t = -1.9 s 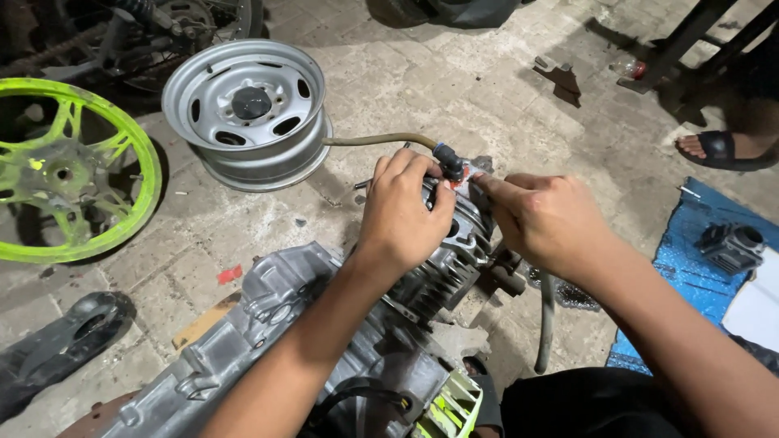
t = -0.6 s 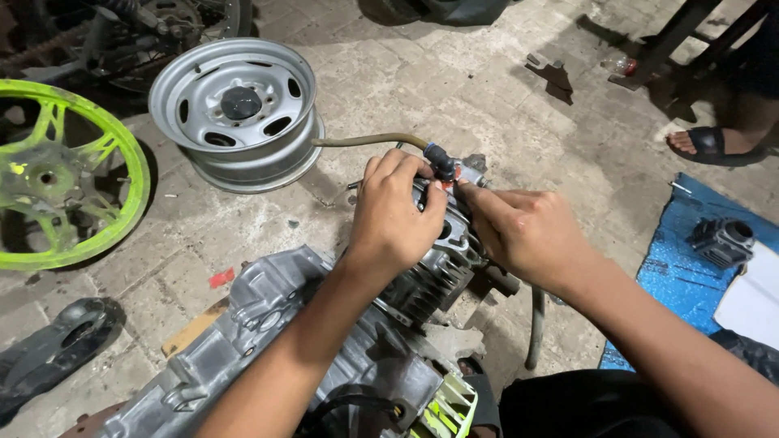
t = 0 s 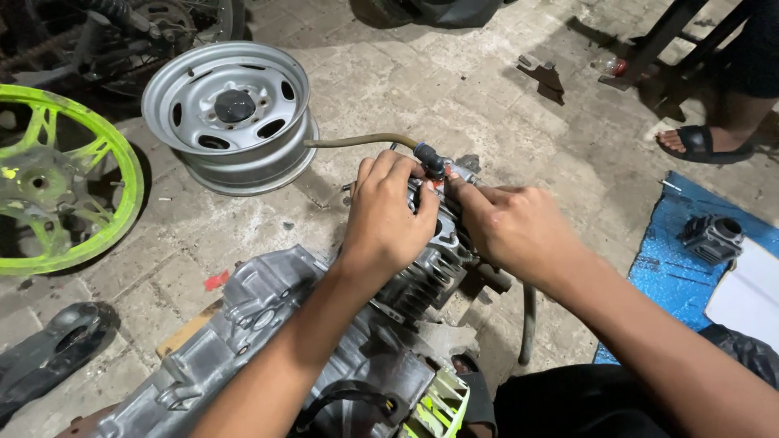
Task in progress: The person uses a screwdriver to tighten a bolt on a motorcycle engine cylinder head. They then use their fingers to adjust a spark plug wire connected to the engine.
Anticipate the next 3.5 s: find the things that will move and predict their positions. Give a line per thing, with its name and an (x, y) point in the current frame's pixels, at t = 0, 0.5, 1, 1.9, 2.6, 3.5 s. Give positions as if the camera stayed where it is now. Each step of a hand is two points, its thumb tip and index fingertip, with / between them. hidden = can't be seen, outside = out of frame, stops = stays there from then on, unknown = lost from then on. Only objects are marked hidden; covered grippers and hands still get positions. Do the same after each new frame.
right hand: (476, 204)/(459, 188) (474, 202)/(468, 202) (475, 198)/(467, 200) (469, 190)/(463, 191) (466, 190)/(462, 183) (470, 179)/(467, 172)

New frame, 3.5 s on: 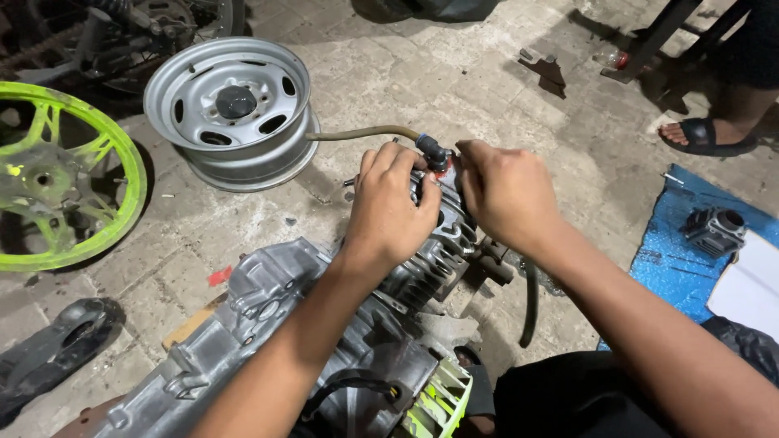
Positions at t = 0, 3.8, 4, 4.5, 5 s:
left hand: (430, 181)/(423, 171) outside/(457, 416) (418, 201)/(412, 203) (431, 175)/(434, 163) (434, 175)/(440, 157)
right hand: (468, 169)/(465, 163) (456, 180)/(458, 182) (457, 180)/(463, 182) (465, 170)/(457, 166) (480, 188)/(467, 178)

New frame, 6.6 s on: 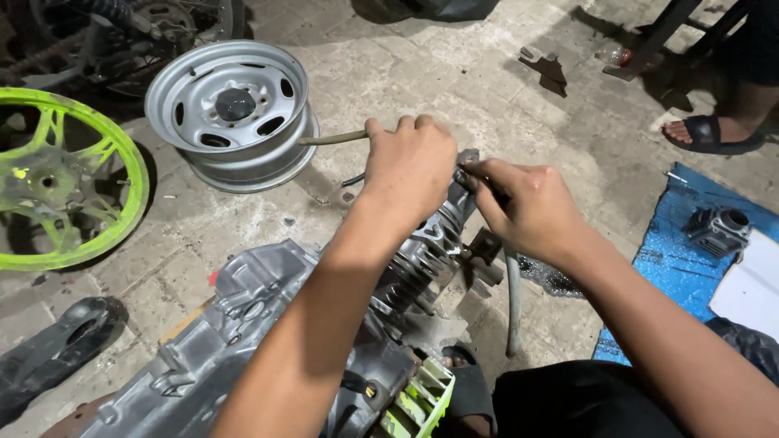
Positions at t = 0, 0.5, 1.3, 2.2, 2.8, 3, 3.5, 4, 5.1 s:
black elbow connector with tan hose: (358, 135) (354, 137) (360, 135) (410, 140) stops
left hand: (428, 166)/(426, 145) (420, 138)/(408, 109) (456, 130)/(451, 134) (430, 137)/(432, 158) (427, 144)/(432, 162) (429, 145)/(430, 163) (433, 150)/(430, 167) (431, 146)/(437, 159) (432, 144)/(435, 158)
right hand: (477, 187)/(470, 180) (480, 187)/(469, 174) (477, 187)/(464, 175) (463, 166)/(447, 162) (466, 162)/(444, 154) (462, 163)/(443, 156) (466, 173)/(440, 165) (465, 167)/(444, 160) (470, 167)/(445, 155)

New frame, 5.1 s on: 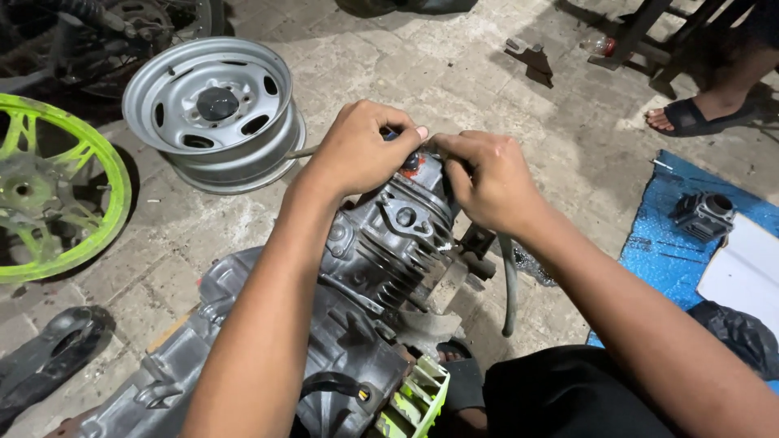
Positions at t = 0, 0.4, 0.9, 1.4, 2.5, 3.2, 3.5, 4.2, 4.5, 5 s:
grey rubber hose: (510, 270) (509, 281) (509, 282) (505, 276) (509, 287) (498, 286) (500, 285) (512, 272) (500, 269) (508, 262)
right hand: (453, 160)/(428, 148) (456, 167)/(430, 157) (455, 167)/(430, 156) (445, 164)/(422, 154) (451, 181)/(427, 166) (450, 174)/(432, 164) (452, 176)/(431, 166) (442, 163)/(428, 161) (442, 165)/(434, 163) (449, 163)/(442, 161)

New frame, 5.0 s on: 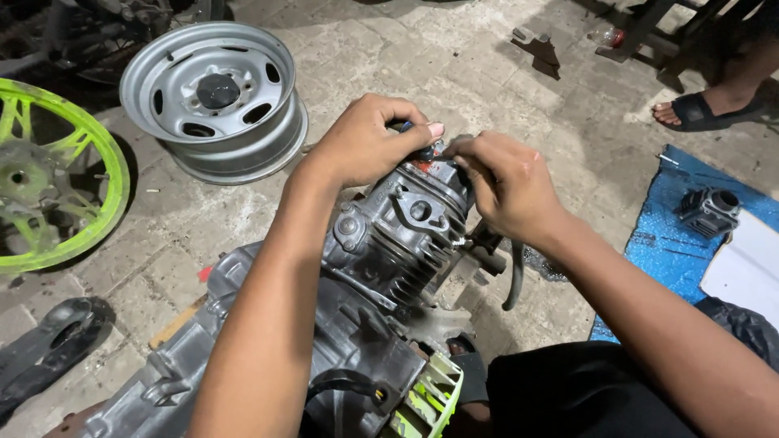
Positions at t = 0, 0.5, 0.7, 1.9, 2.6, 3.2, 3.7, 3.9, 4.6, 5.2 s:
grey rubber hose: (519, 258) (529, 265) (530, 263) (536, 265) (521, 260) (515, 267) (514, 257) (519, 262) stops
left hand: (431, 140)/(431, 146) (430, 140)/(430, 146) (431, 142)/(431, 146) (430, 143)/(429, 149) (432, 141)/(430, 148) (430, 141)/(428, 147) (431, 140)/(429, 148) (431, 140)/(429, 148) (408, 169)/(429, 150) (408, 168)/(427, 149)
right hand: (461, 155)/(453, 153) (456, 155)/(448, 156) (453, 156)/(448, 159) (459, 154)/(444, 159) (459, 149)/(450, 152) (449, 154)/(438, 157) (456, 154)/(448, 153) stops

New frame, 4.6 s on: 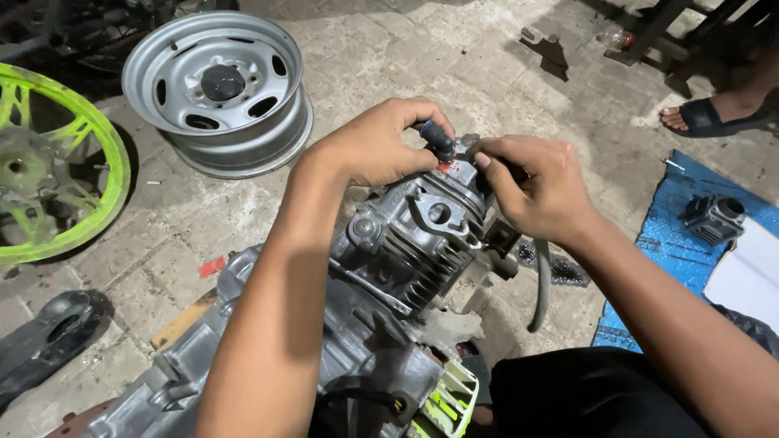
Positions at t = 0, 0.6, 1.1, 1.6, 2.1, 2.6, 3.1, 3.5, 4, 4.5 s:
grey rubber hose: (544, 270) (540, 266) (539, 267) (534, 265) (534, 264) (532, 266) (529, 279) (528, 284) (530, 286) (543, 283)
right hand: (482, 155)/(471, 154) (477, 154)/(466, 154) (470, 154)/(460, 154) (478, 155)/(468, 153) (478, 155)/(468, 154) (475, 161)/(458, 156) (462, 164)/(456, 162) (462, 165)/(464, 168) (468, 159)/(466, 174) (484, 154)/(479, 163)

